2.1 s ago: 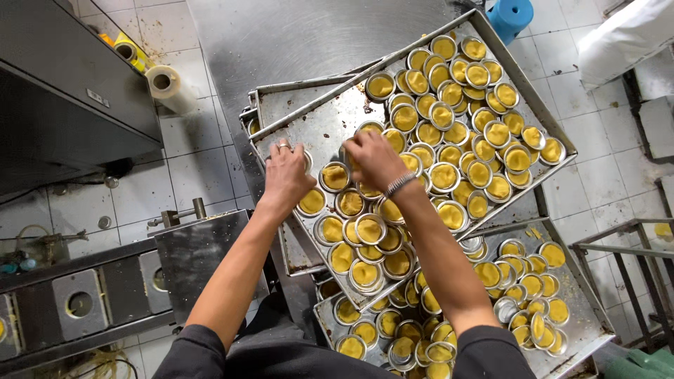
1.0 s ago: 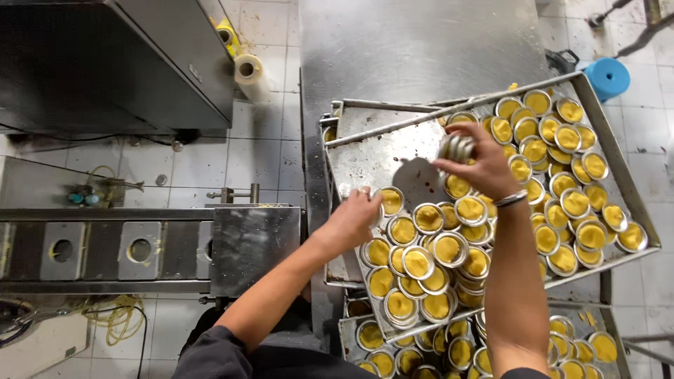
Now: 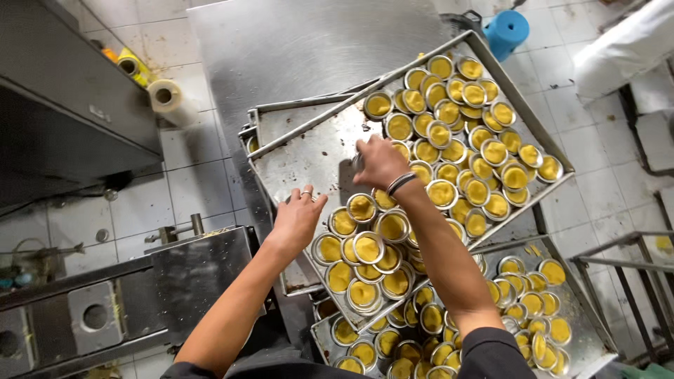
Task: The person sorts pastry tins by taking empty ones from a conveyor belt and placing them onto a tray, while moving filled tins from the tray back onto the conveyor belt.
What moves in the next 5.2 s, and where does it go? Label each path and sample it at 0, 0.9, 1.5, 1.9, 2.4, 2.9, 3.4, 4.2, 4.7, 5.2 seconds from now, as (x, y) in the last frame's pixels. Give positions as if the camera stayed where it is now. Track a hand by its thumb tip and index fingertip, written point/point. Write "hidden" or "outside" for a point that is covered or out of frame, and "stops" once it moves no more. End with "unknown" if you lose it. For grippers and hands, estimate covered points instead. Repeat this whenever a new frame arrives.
stack of dough-filled tins: (302, 205) (357, 203) (314, 200) (283, 196) (303, 200) (339, 209) (313, 198) (150, 232) outside outside
stack of dough-filled tins: (364, 163) (401, 129) (364, 163) (364, 161) (336, 176) (365, 104) (361, 136) (372, 132) (205, 218) outside
left hand: (311, 224)/(323, 208) (365, 217)/(383, 199) (327, 224)/(323, 189) (276, 184)/(299, 183) (323, 220)/(316, 195) (345, 237)/(356, 218) (335, 208)/(338, 197) (149, 253)/(167, 209) outside outside
right hand: (353, 187)/(362, 159) (402, 149)/(405, 116) (373, 166)/(367, 158) (363, 165)/(367, 136) (336, 187)/(334, 173) (367, 119)/(371, 100) (363, 147)/(367, 131) (351, 146)/(379, 120) (167, 224)/(187, 209) outside

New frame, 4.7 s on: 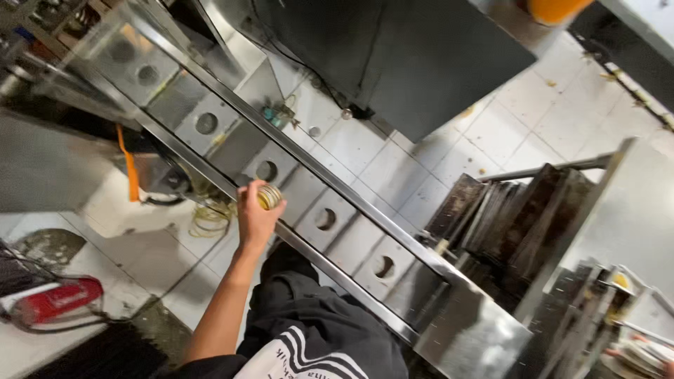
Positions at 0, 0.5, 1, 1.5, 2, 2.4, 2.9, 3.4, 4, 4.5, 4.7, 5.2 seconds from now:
stack of dough-filled tins: (269, 197) (247, 158) (256, 169) (250, 162) (220, 154) (239, 175) (225, 163) (265, 181) (236, 160) (280, 187) (268, 177) (233, 168)
stack of dough-filled tins: (549, 320) (369, 236) (351, 262) (336, 247) (292, 192) (324, 220) (300, 202) (322, 213) (307, 204) (342, 230) (332, 227) (319, 218)
left hand: (289, 210)/(271, 190) (248, 173)/(251, 155) (262, 188)/(266, 161) (247, 183)/(255, 159) (228, 170)/(224, 146) (247, 178)/(249, 168) (232, 165)/(235, 156) (268, 198)/(272, 176) (243, 179)/(242, 152) (272, 207)/(290, 188) (265, 197)/(276, 178) (245, 179)/(244, 157)
right hand: (591, 344)/(577, 324) (370, 226)/(380, 218) (354, 248)/(367, 245) (306, 241)/(341, 240) (282, 191)/(294, 185) (302, 226)/(334, 209) (285, 211)/(303, 202) (302, 207)/(326, 203) (291, 212)/(311, 197) (328, 220)/(351, 222) (319, 237)/(341, 220) (302, 231)/(329, 211)

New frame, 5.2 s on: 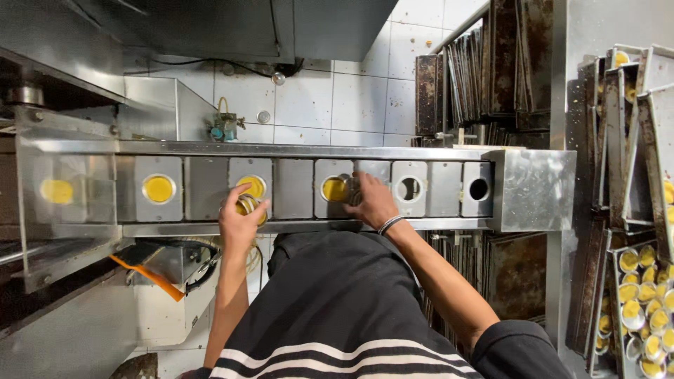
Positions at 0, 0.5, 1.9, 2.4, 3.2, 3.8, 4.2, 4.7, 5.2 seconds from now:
stack of dough-filled tins: (251, 207) (265, 205) (262, 208) (257, 209) (257, 212) (264, 210) (260, 208) (275, 204) (287, 205)
stack of dough-filled tins: (353, 189) (379, 186) (366, 192) (392, 190) (422, 186) (404, 195) (445, 189) (428, 207) (467, 191)
left hand: (270, 209)/(251, 190) (284, 206)/(269, 189) (279, 206)/(267, 191) (274, 205)/(263, 191) (272, 209)/(263, 196) (277, 205)/(269, 191) (271, 203)/(267, 193) (285, 198)/(283, 191) (289, 189)/(293, 184)
right hand: (348, 212)/(357, 178) (367, 205)/(375, 178) (354, 206)/(371, 185) (376, 202)/(397, 177) (399, 197)/(424, 178) (390, 203)/(411, 187) (429, 192)/(451, 178) (406, 210)/(428, 195) (444, 192)/(458, 190)

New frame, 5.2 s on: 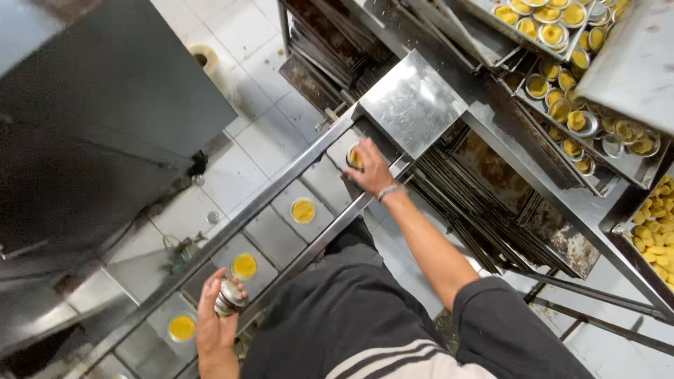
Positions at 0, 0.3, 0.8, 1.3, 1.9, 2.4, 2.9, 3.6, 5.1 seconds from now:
stack of dough-filled tins: (230, 297) (243, 258) (332, 174) (357, 162) (377, 163) (355, 165) (371, 157) (365, 156) (425, 142)
stack of dough-filled tins: (358, 158) (343, 173) hidden hidden hidden hidden hidden hidden hidden
stack of dough-filled tins: hidden hidden hidden hidden hidden hidden hidden outside (525, 1)
left hand: (217, 287)/(224, 276) (245, 256)/(244, 240) (352, 185)/(332, 164) (371, 165)/(353, 149) (394, 161)/(367, 151) (379, 160)/(346, 157) (387, 157)/(364, 142) (370, 149)/(358, 140) (435, 136)/(413, 135)
right hand: (343, 174)/(352, 163) (332, 194)/(336, 170) (418, 219)/(422, 212) (490, 226)/(493, 227) (484, 205)/(481, 208) (494, 212)/(493, 218) (494, 154)/(490, 149) outside (532, 24)/(506, 7)

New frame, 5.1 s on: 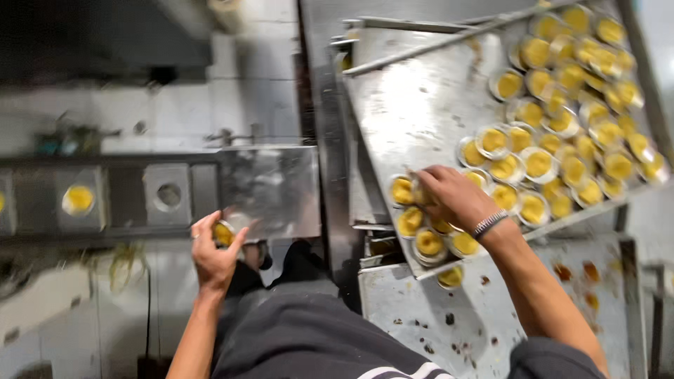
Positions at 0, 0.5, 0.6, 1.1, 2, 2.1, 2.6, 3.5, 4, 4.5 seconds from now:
stack of dough-filled tins: (223, 233) (131, 230) (126, 213) (81, 196) hidden hidden hidden hidden hidden hidden
stack of dough-filled tins: (427, 191) (407, 193) (406, 192) (275, 194) (179, 196) (172, 195) (185, 202) (158, 206) (180, 202) (162, 194)
left hand: (245, 234)/(217, 217) (160, 225)/(126, 219) (155, 209)/(120, 202) (102, 196)/(68, 184) (106, 217)/(87, 193) (101, 217)/(77, 193) (110, 212)/(97, 192) (120, 220)/(102, 193) (125, 222)/(115, 199) (117, 223)/(106, 202)
right hand: (430, 215)/(418, 180) (414, 222)/(401, 180) (412, 217)/(401, 180) (280, 222)/(276, 181) (186, 213)/(195, 183) (182, 211)/(185, 182) (184, 212)/(199, 189) (146, 209)/(171, 193) (169, 202)/(191, 188) (155, 203)/(172, 183)

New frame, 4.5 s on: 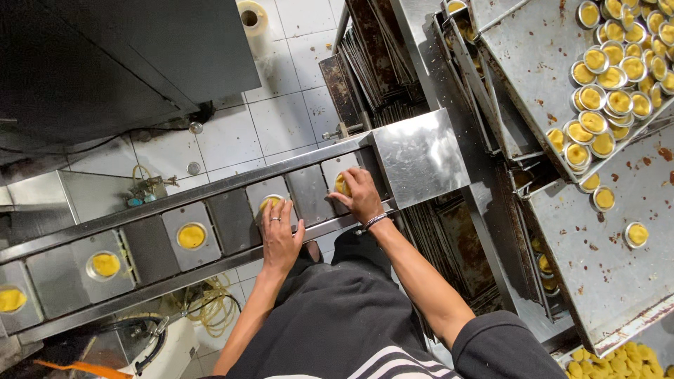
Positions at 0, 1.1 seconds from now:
left hand: (302, 226)/(292, 208) (361, 188)/(355, 168)
right hand: (327, 199)/(340, 175) (437, 211)/(444, 200)

